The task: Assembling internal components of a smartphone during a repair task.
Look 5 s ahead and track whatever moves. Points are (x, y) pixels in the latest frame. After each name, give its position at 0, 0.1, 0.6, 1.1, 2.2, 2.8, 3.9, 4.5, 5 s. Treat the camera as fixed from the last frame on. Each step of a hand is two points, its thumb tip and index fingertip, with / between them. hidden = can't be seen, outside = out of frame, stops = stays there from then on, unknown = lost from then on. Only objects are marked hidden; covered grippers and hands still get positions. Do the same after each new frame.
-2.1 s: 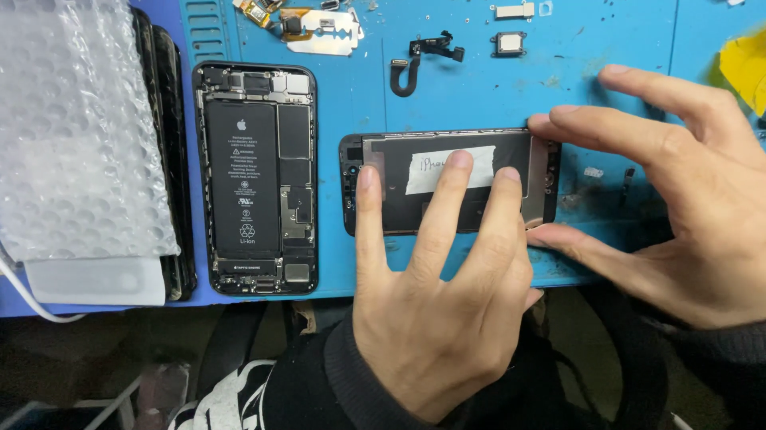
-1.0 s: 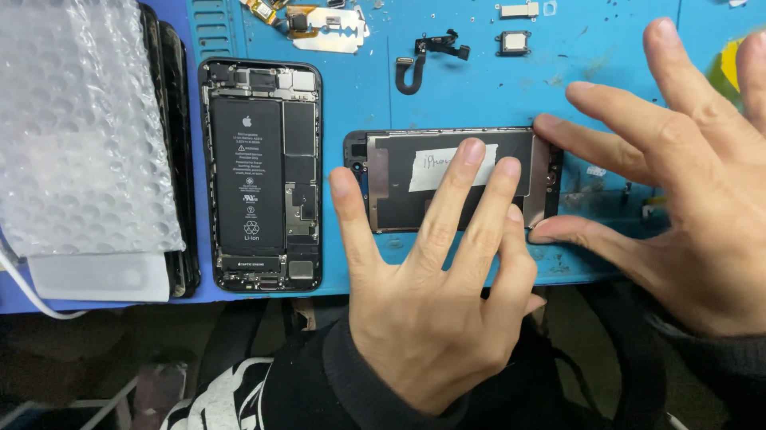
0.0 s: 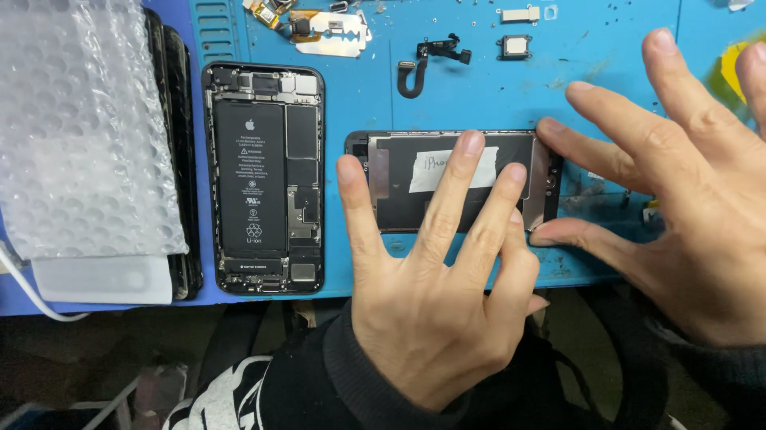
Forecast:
phone screen assembly with white tape label: (454, 182) (452, 183) (452, 186) (450, 188) (444, 195) (433, 192) (445, 184) (452, 182) (451, 181)
left hand: (538, 266)/(501, 243) (535, 261)/(498, 248) (525, 246)/(497, 260) (532, 261)/(499, 247) (521, 253)/(495, 264) (514, 250)/(480, 270) (519, 253)/(499, 247) (522, 254)/(504, 242) (523, 257)/(506, 241)
right hand: (554, 248)/(554, 136) (556, 248)/(553, 139) (623, 250)/(652, 169) (562, 249)/(546, 205) (580, 217)/(551, 167) (574, 242)/(578, 176) (598, 259)/(566, 230) (577, 255)/(551, 210) (572, 252)/(540, 211)

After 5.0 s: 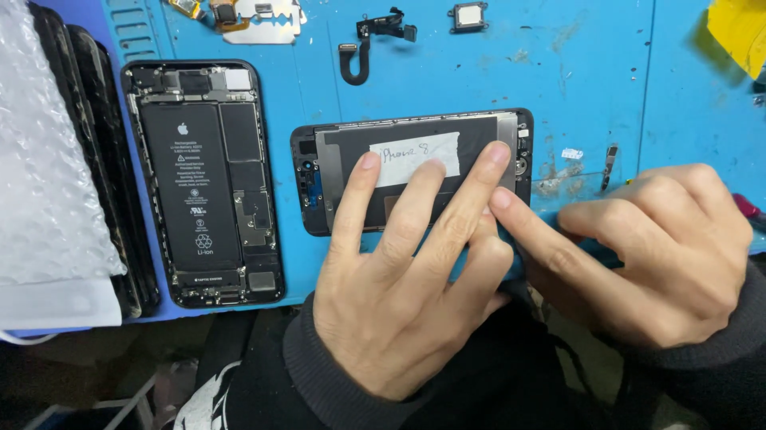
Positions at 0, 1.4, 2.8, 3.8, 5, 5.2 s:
phone screen assembly with white tape label: (413, 172) (419, 153) (417, 152) (408, 160) (408, 187) (406, 189)
left hand: (493, 250)/(473, 234) (535, 297)/(472, 218) (488, 291)/(483, 217) (487, 283)/(461, 204) (465, 299)/(447, 221) (491, 308)/(457, 206)
right hand: (551, 239)/(510, 198) (538, 218)/(545, 165) (524, 248)/(530, 204) (530, 232)/(511, 194) (529, 251)/(496, 211) (525, 248)/(494, 210)

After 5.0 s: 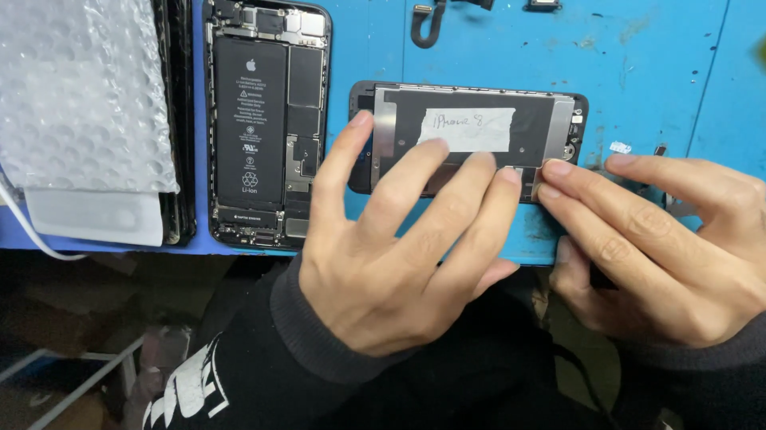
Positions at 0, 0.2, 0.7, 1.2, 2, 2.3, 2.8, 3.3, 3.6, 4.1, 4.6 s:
phone screen assembly with white tape label: (466, 142) (461, 146) (466, 149) (465, 153) (461, 158) stops
left hand: (515, 261)/(507, 176) (539, 274)/(515, 166) (530, 257)/(508, 170) (480, 256)/(496, 218) (454, 261)/(473, 237) (486, 264)/(479, 232) (446, 266)/(470, 236) (484, 277)/(483, 209) (495, 273)/(488, 205) (520, 279)/(492, 192) (524, 302)/(501, 195)
right hand: (579, 228)/(553, 180) (575, 225)/(550, 180) (581, 229)/(548, 182) (580, 232)/(550, 189) (576, 242)/(544, 195) (574, 244)/(543, 197) (576, 248)/(543, 201) (572, 240)/(544, 198) (572, 241)/(543, 198) (572, 232)/(544, 193) (579, 232)/(546, 192)

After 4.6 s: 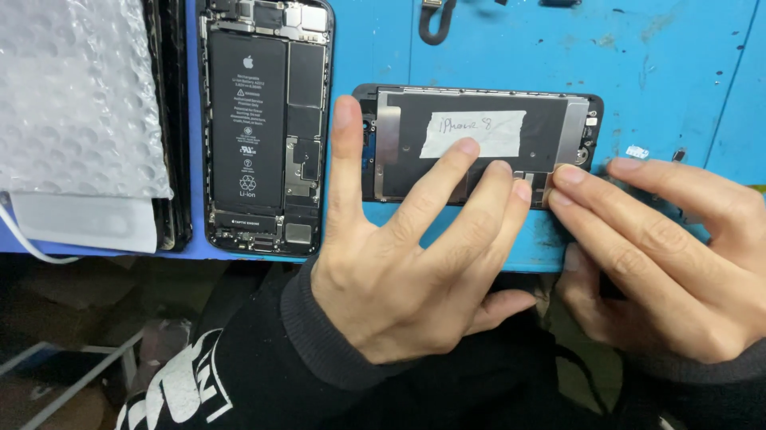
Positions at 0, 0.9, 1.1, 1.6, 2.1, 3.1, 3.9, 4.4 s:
phone screen assembly with white tape label: (475, 147) (472, 138) (471, 138) (472, 143) (467, 149) (472, 147) (476, 147) (490, 171)
left hand: (539, 299)/(518, 186) (616, 289)/(566, 130) (611, 302)/(554, 150) (605, 300)/(557, 147) (600, 297)/(541, 150) (597, 289)/(538, 144) (597, 302)/(565, 150) (587, 273)/(591, 163)
right hand: (598, 226)/(565, 182) (582, 231)/(578, 182) (591, 226)/(578, 181) (596, 228)/(582, 191) (622, 181)/(597, 135) (619, 163)/(599, 124) (658, 181)/(638, 144) (616, 207)/(639, 153)

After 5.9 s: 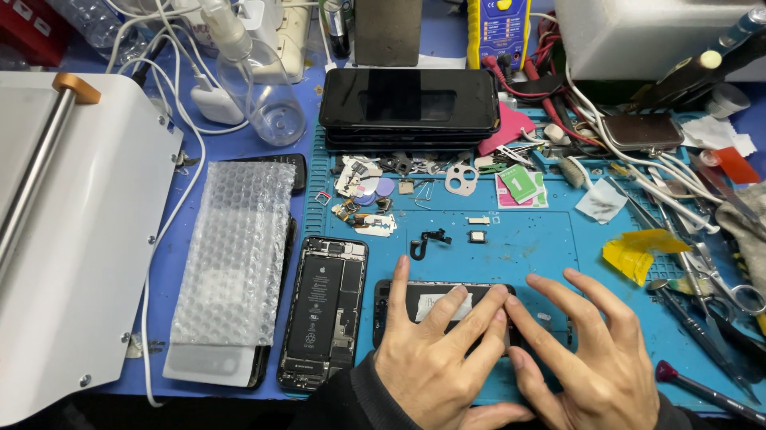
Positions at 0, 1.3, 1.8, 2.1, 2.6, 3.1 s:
left hand: (528, 416)/(491, 311) (517, 400)/(496, 313) (514, 402)/(497, 310) (518, 400)/(496, 310) (528, 408)/(494, 315) (528, 413)/(489, 323)
right hand: (517, 348)/(512, 302) (522, 354)/(511, 303) (525, 358)/(512, 300) (511, 358)/(515, 297) outside (555, 345)/outside

